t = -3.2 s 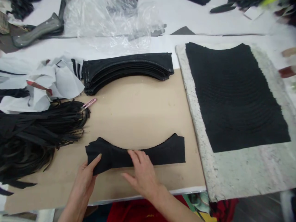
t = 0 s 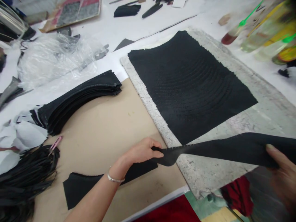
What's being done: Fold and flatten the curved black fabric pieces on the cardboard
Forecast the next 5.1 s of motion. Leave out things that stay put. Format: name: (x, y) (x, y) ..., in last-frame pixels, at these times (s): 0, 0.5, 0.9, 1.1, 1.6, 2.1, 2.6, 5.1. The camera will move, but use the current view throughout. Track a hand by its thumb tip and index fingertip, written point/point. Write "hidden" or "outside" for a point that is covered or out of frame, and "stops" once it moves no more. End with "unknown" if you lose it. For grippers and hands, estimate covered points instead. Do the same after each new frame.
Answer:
curved black fabric piece: (222, 150) (162, 134) hidden hidden hidden hidden hidden (122, 176)

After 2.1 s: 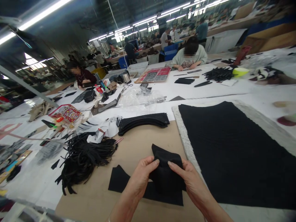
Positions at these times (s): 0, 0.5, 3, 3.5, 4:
curved black fabric piece: (166, 171) (187, 199) (149, 191) (144, 186) (140, 184)
left hand: (161, 158)/(164, 162) (172, 166)/(174, 161) (113, 188)/(113, 186) (108, 183)/(109, 181) (107, 181)/(109, 181)
right hand: (169, 163)/(164, 157) (193, 217)/(181, 205) (189, 200)/(188, 199) (113, 186)/(114, 181) (116, 179)/(113, 181)

